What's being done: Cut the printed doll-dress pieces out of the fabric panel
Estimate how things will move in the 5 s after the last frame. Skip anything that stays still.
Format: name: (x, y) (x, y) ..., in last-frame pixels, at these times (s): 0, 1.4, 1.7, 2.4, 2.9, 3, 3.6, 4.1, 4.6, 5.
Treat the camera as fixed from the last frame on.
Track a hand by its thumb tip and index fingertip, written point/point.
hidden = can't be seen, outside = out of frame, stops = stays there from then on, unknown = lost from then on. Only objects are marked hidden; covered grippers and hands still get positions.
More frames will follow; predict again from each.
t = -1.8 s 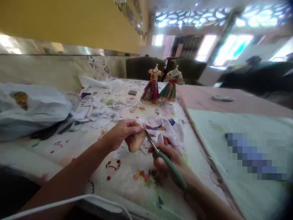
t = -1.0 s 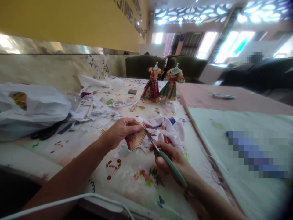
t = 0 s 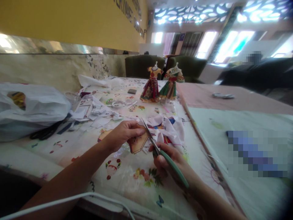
left hand: (147, 131)/(143, 134) (145, 131)/(141, 133) (145, 131)/(141, 134) (144, 132)/(140, 134) (143, 127)/(138, 132) (143, 128)/(138, 133) (144, 129)/(138, 133) (143, 128)/(136, 132) stops
right hand: (155, 156)/(151, 153) (154, 158)/(150, 152) (153, 158)/(151, 154) (152, 156)/(151, 154) (153, 156)/(151, 152) (153, 157)/(150, 151) (152, 156)/(151, 154) (149, 159)/(152, 154) (151, 158)/(151, 154) (149, 161)/(151, 155)

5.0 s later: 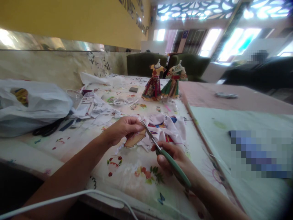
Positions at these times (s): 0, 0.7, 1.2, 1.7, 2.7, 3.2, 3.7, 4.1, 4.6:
left hand: (145, 128)/(137, 131) (143, 130)/(139, 131) (143, 130)/(139, 131) (142, 131)/(138, 131) (141, 132)/(137, 133) (144, 130)/(145, 130) unknown
right hand: (151, 159)/(153, 153) (154, 155)/(152, 151) (153, 156)/(154, 153) (151, 155)/(152, 153) (151, 158)/(152, 155) (155, 149)/(155, 151) (155, 149)/(155, 152) (157, 156)/(153, 150) (155, 155)/(153, 151)

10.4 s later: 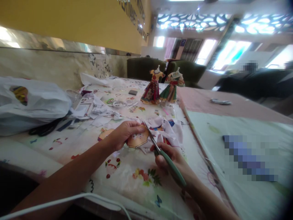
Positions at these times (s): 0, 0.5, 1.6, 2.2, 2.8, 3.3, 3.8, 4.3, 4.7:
green-handled scissors: (160, 152) (160, 152) (159, 153) (159, 152) (159, 153) (159, 152) (160, 153) (165, 144) (173, 143)
left hand: (149, 129)/(146, 132) (149, 128)/(145, 133) (148, 130)/(144, 132) (148, 129)/(144, 132) (148, 132)/(145, 133) (148, 131)/(145, 133) (148, 133)/(146, 133) (146, 129)/(141, 131) (145, 123)/(141, 124)
right hand: (154, 156)/(152, 153) (152, 154)/(152, 153) (149, 159)/(152, 154) (151, 159)/(150, 153) (148, 160)/(152, 155) (151, 160)/(151, 154) (152, 157)/(152, 154) (158, 145)/(160, 141) (169, 142)/(167, 140)

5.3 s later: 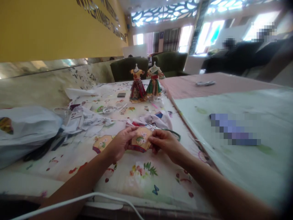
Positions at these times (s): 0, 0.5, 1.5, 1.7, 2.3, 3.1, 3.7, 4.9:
green-handled scissors: (167, 131) (167, 131) (167, 131) (167, 131) (167, 131) (162, 131) (172, 116) (183, 123)
orange doll blouse cutout: (141, 139) (133, 131) (99, 146) (99, 145) (102, 145) stops
white printed fabric panel: (155, 124) (155, 124) (155, 124) (155, 124) (155, 124) (151, 126) (145, 126) (152, 127)
left hand: (139, 130)/(142, 129) (131, 126)/(133, 119) (98, 142)/(100, 132) (98, 140)/(103, 131) (99, 137)/(103, 132) (141, 133)/(141, 134) (118, 116)/(116, 118) (139, 127)/(139, 126)
right hand: (147, 137)/(151, 141) (148, 133)/(152, 137) (150, 132)/(153, 137) (151, 132)/(153, 136) (161, 129)/(164, 130) (168, 139)/(163, 133) (178, 123)/(178, 120) (158, 128)/(162, 134)

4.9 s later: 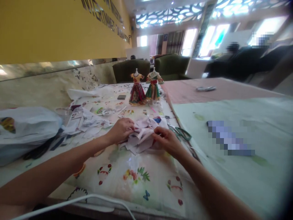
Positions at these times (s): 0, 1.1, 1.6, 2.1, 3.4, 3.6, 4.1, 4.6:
white printed fabric panel: (146, 134) (159, 142) (156, 140) (161, 142) (160, 143) (160, 143) (156, 143) (152, 144)
left hand: (135, 132)/(135, 131) (125, 144)/(129, 143) (134, 156)/(134, 138) (138, 163)/(138, 142) (133, 154)/(130, 154) (131, 151)/(129, 154) (132, 146)/(126, 150) (128, 161)/(135, 159)
right hand: (153, 135)/(156, 140) (181, 134)/(187, 140) (160, 145)/(157, 141) (146, 156)/(142, 139) (147, 158)/(144, 141) (146, 159)/(143, 141) (143, 161)/(142, 162) (140, 150)/(141, 153)

